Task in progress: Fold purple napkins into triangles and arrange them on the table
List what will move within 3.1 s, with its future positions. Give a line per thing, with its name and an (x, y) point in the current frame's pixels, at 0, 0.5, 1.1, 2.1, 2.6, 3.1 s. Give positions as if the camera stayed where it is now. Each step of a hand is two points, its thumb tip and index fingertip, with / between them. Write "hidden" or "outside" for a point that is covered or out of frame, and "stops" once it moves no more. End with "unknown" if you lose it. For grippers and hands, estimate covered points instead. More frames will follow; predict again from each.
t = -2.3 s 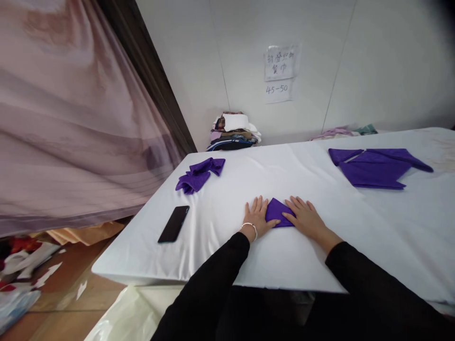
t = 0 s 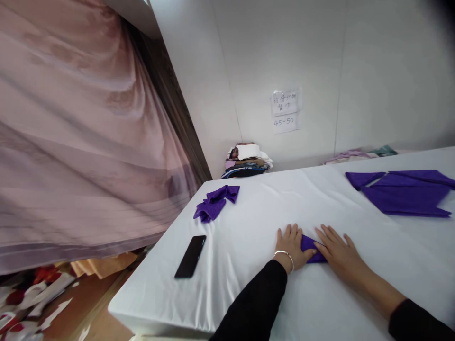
purple napkin folded into a triangle: (310, 249) (330, 235) (330, 235) (358, 256) (428, 256) outside
left hand: (314, 249)/(302, 228) (303, 246)/(304, 230) (283, 247)/(284, 235) (305, 250)/(307, 238) (340, 238)/(342, 222) (372, 220)/(369, 213)
right hand: (318, 244)/(314, 230) (291, 243)/(286, 223) (305, 250)/(302, 226) (318, 249)/(305, 219) (383, 248)/(358, 215) outside

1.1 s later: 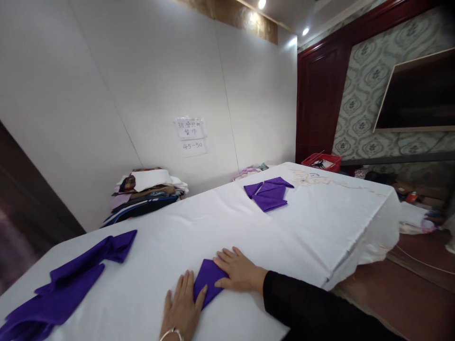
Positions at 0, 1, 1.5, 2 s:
purple napkin folded into a triangle: (209, 281) (234, 283) (269, 253) (302, 213)
left hand: (198, 297)/(199, 278) (213, 292)/(215, 273) (239, 257)/(240, 239) (259, 226)/(258, 220)
right hand: (216, 288)/(213, 259) (224, 281)/(213, 250) (264, 249)/(250, 226) (300, 218)/(294, 215)

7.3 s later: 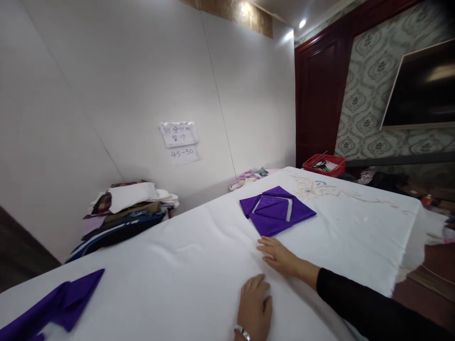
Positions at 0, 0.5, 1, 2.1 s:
left hand: (264, 303)/(271, 290) outside outside unknown
right hand: (266, 257)/(257, 248) outside outside unknown

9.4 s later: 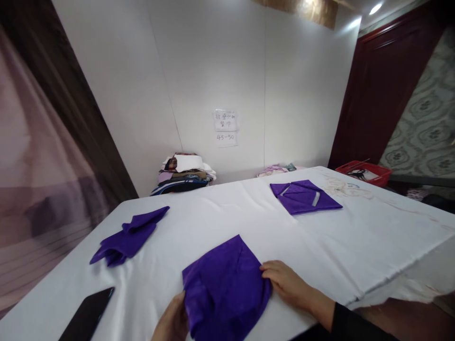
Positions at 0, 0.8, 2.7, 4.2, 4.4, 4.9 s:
purple satin napkin: (226, 289) (230, 300) (231, 275) (227, 236) (230, 246) (225, 250)
left hand: (184, 287)/(195, 293) (203, 318)/(197, 298) (232, 260)/(225, 244) unknown
right hand: (272, 279)/(260, 279) (271, 290)/(263, 285) (253, 227)/(252, 227) (252, 171)/(249, 167) (248, 202)/(244, 196) (291, 274)/(278, 258)

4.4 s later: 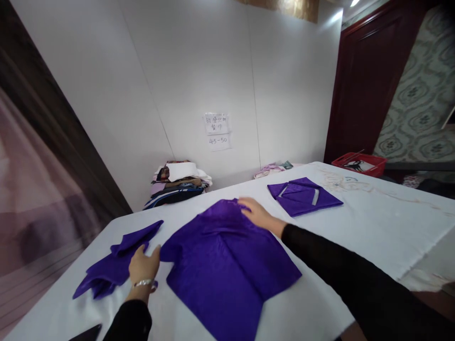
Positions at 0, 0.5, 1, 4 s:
purple satin napkin: (229, 262) (224, 266) (237, 270) (215, 242)
left hand: (160, 243)/(151, 243) outside/(236, 323) outside (143, 287)/(145, 275)
right hand: (245, 211)/(239, 205) (297, 287)/(282, 270) (310, 263)/(301, 265) (291, 204)/(286, 201)

